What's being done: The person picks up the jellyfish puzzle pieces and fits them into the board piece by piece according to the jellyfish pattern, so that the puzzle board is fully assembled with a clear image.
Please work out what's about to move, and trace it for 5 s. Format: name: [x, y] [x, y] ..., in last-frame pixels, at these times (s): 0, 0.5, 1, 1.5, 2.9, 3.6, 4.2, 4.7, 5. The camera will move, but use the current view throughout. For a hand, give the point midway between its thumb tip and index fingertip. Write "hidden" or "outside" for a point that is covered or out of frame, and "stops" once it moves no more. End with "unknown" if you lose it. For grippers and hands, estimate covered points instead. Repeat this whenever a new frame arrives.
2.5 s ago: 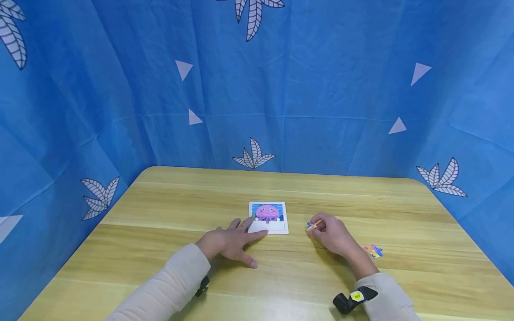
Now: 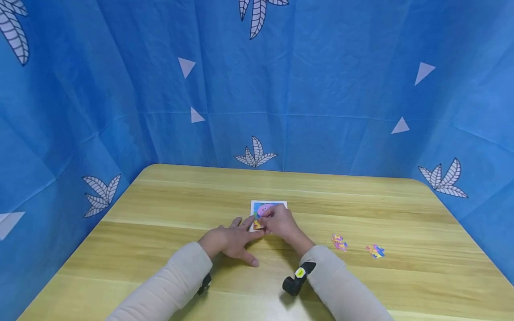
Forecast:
right hand: [261, 220] [262, 220] [263, 221] [264, 221] [307, 220] [333, 231] [338, 239] stops

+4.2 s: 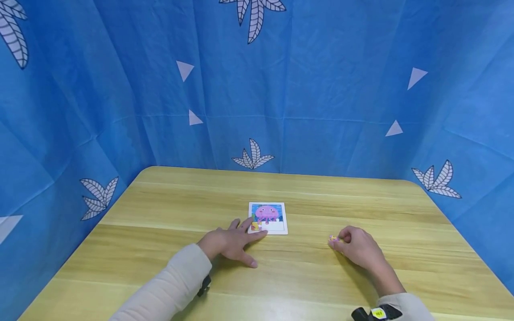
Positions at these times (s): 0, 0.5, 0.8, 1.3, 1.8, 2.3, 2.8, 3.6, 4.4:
pink and orange puzzle piece: [335, 240] [334, 239] [333, 238] [329, 236] [320, 237] [302, 237] [283, 227] [265, 225] [267, 225]
right hand: [335, 239] [334, 239] [333, 239] [327, 235] [321, 233] [305, 233] [286, 223] [271, 219] [271, 221]

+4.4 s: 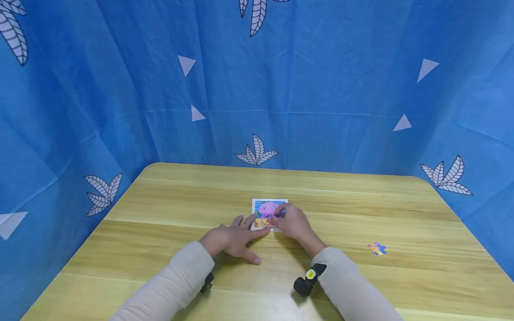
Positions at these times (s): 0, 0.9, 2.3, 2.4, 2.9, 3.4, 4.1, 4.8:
right hand: [275, 218] [275, 220] [308, 214] [315, 213] [351, 221] [375, 236] [375, 243] [373, 238]

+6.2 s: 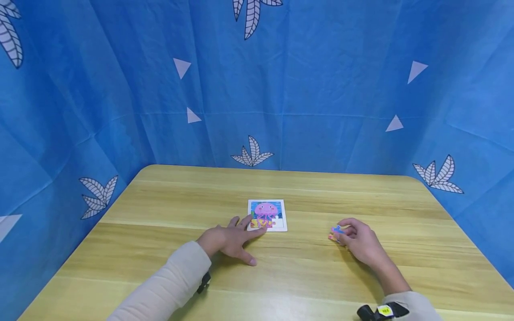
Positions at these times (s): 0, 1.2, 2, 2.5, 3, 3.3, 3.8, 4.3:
blue, orange and purple puzzle piece: [337, 234] [297, 226] [279, 223] stops
right hand: [336, 228] [298, 223] [281, 218] stops

